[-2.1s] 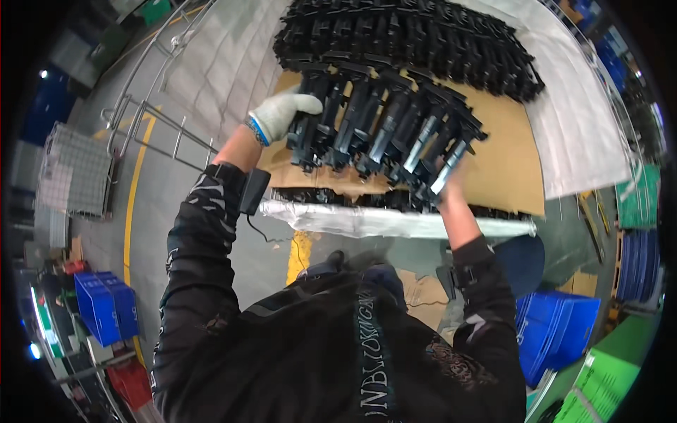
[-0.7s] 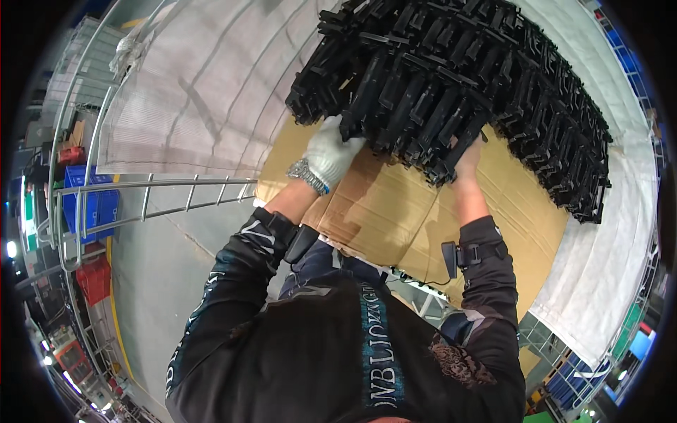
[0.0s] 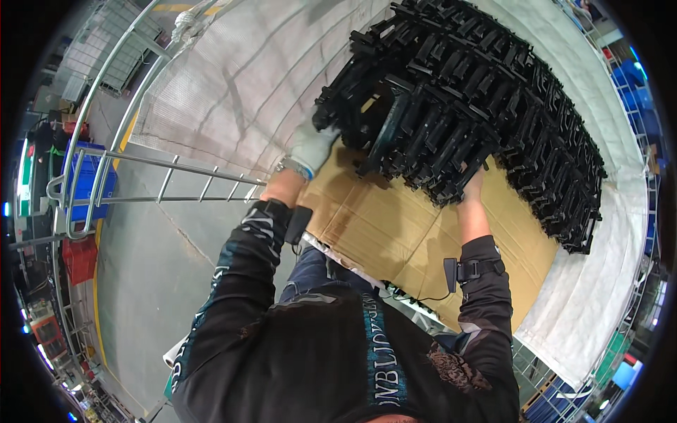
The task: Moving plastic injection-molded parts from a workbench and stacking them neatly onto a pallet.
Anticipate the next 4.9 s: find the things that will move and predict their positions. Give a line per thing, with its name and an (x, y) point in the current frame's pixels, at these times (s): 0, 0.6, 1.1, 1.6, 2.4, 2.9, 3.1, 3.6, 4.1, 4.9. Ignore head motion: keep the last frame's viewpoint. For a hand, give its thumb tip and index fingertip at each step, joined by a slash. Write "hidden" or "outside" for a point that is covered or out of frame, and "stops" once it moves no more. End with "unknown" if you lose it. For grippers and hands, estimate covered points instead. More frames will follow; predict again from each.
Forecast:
bundle of black plastic molded parts: (428, 137) (430, 142) (446, 139) (431, 138) (416, 128) (427, 124) (426, 129) (439, 128) (432, 125) (410, 130)
left hand: (341, 128)/(332, 110) (344, 136)/(322, 115) (398, 151)/(394, 117) (379, 134)/(375, 103) (346, 141)/(342, 131) (363, 145)/(358, 147) (357, 150)/(352, 148) (361, 158)/(360, 152) (376, 140)/(369, 136) (355, 152)/(349, 148)
right hand: (460, 158)/(469, 150) (461, 157)/(473, 147) (462, 157)/(476, 150) (458, 157)/(478, 152) (459, 149)/(470, 147) (486, 167)/(488, 165) (486, 168)/(486, 165) (474, 206)/(483, 202) (476, 150)/(478, 149) (447, 143)/(456, 130)

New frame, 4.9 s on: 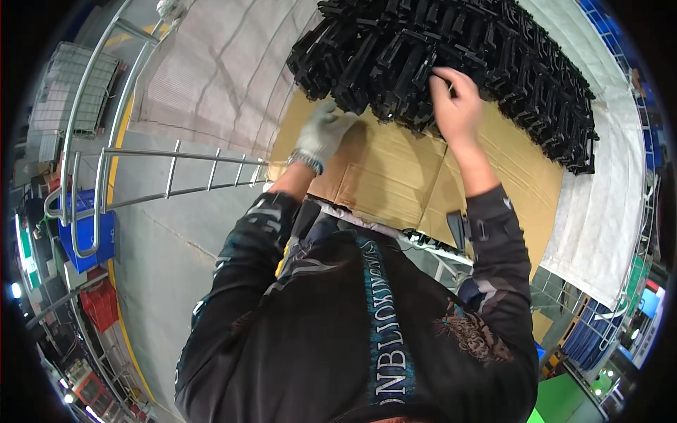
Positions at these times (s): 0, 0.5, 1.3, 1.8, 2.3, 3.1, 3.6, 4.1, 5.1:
bundle of black plastic molded parts: (397, 80) (398, 80) (410, 84) (449, 83) (299, 85) (299, 85) hidden hidden hidden
left hand: (347, 116)/(339, 115) (340, 63)/(349, 43) (336, 117)/(304, 109) (373, 104)/(361, 117) (405, 223)/(395, 230) (513, 197)/(505, 195) (543, 204)/(537, 201) (548, 209)/(542, 205) (547, 208)/(542, 204)
right hand: (436, 86)/(441, 72) (387, 32)/(393, 25) (407, 24)/(408, 14) (492, 111)/(490, 109) (462, 213)/(466, 208) (522, 267)/(521, 267) (536, 284)/(540, 285) (542, 265)/(545, 266) (545, 266)/(549, 265)

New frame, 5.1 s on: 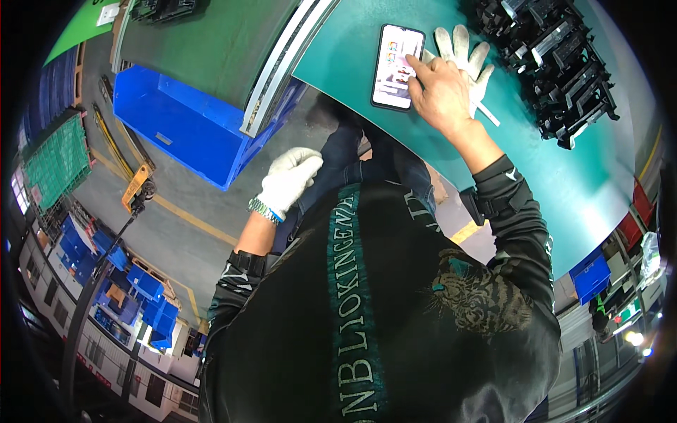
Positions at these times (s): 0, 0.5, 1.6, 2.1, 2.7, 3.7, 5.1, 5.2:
small stack of black plastic molded parts: (164, 8) (164, 8) (164, 8) (164, 8) (164, 8) (178, 15) (192, 53) (187, 58)
left hand: (318, 161)/(319, 159) (319, 158)/(319, 157) (317, 158)/(317, 157) (318, 149)/(318, 146) (284, 135)/(282, 131) outside (192, 22)/(174, 25) (184, 29)/(165, 30)
right hand: (414, 79)/(409, 58) (422, 88)/(417, 68) (433, 94)/(431, 77) (477, 141)/(477, 135) (466, 152)/(467, 147) (434, 132)/(427, 114) (433, 112)/(416, 89) (430, 110)/(412, 88)

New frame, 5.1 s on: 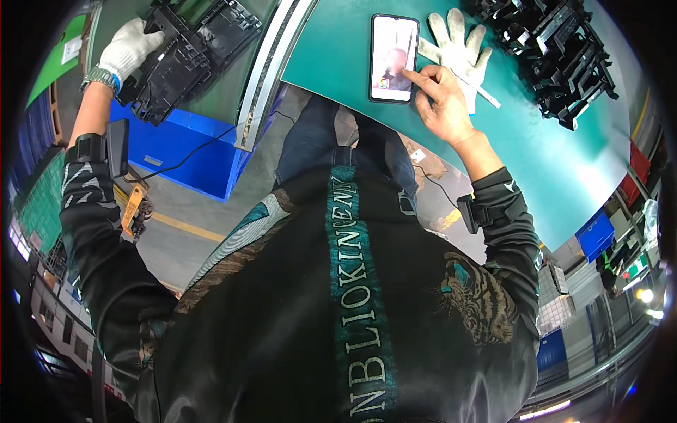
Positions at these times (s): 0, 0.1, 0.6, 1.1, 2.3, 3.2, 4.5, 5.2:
small stack of black plastic molded parts: (171, 68) (168, 73) (172, 59) (181, 64) (188, 80) (301, 90) (498, 41) (498, 41)
left hand: (164, 32)/(144, 38) (155, 41)/(136, 45) (157, 27)/(139, 29) (165, 48)/(154, 41) (161, 63)/(159, 54) (238, 120)/(233, 102) (528, 44)/(507, 25) (521, 38)/(506, 21)
right hand: (425, 95)/(406, 74) (421, 94)/(402, 73) (417, 93)/(399, 72) (412, 95)/(393, 77) (438, 90)/(432, 75) (337, 159)/(375, 76) (523, 51)/(525, 52) (524, 56)/(519, 59)

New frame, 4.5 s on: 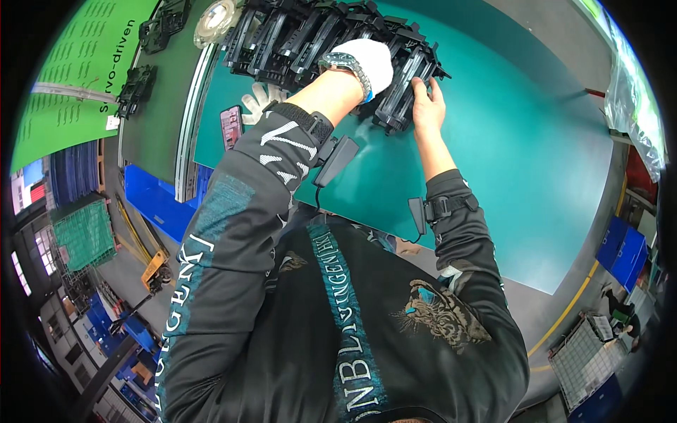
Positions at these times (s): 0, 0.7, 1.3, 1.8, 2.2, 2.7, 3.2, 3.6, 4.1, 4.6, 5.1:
small stack of black plastic molded parts: (400, 82) (397, 82) (443, 86) (443, 86) (443, 86) (420, 81) (335, 118) stops
pair of black plastic molded parts: (135, 91) (135, 91) (135, 91) (135, 91) (135, 91) (135, 91) (135, 91) (135, 91) (127, 135) (155, 138) (152, 154)
left hand: (391, 68)/(375, 65) (367, 69)/(361, 63) (192, 215)/(194, 211) (198, 193)/(200, 186) (376, 146)/(378, 122) (385, 99)/(378, 78) (337, 121)/(331, 101) (195, 164)/(196, 156) (118, 123)/(120, 125) (129, 125)/(132, 123) (133, 148)/(130, 150)
right hand: (413, 78)/(430, 78) (415, 81)/(428, 88) (413, 158)/(414, 158) (384, 175)/(385, 174) (479, 110)/(479, 112) (428, 69)/(437, 74) (450, 87)/(447, 85) (430, 195)/(433, 190) (411, 173)/(422, 157) (433, 173)/(448, 157) (339, 232)/(335, 245)

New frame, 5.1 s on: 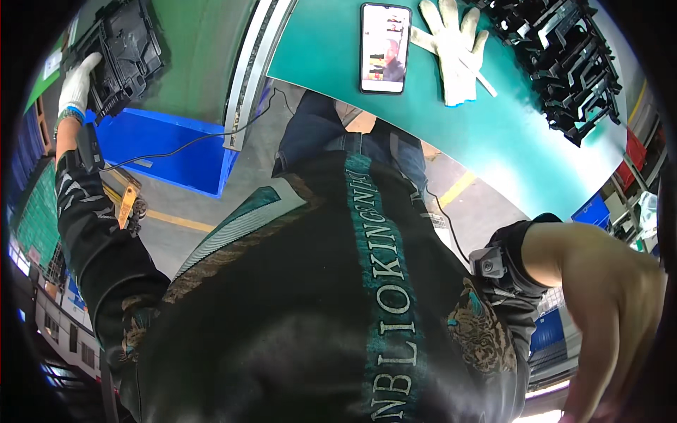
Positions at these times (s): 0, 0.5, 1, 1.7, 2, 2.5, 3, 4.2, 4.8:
pair of black plastic molded parts: (122, 55) (117, 60) (121, 59) (255, 86) (280, 59) (374, 3) (507, 48) (507, 11) (507, 11)
left hand: (94, 53)/(91, 58) (89, 60)/(80, 65) (94, 59)/(84, 67) (229, 94)/(178, 78) (263, 88)/(203, 54) (372, 79)/outside (513, 16)/(528, 9) (345, 204)/(339, 187) (407, 243)/(403, 239)
right hand: (633, 348)/(614, 341) (639, 332)/(623, 329) (641, 326)/(622, 326) (326, 120)/(336, 58) (318, 92)/(370, 27) (394, 64)/(456, 26) (523, 77)/(515, 71) (480, 98)/(480, 97) (423, 99)/(418, 94)

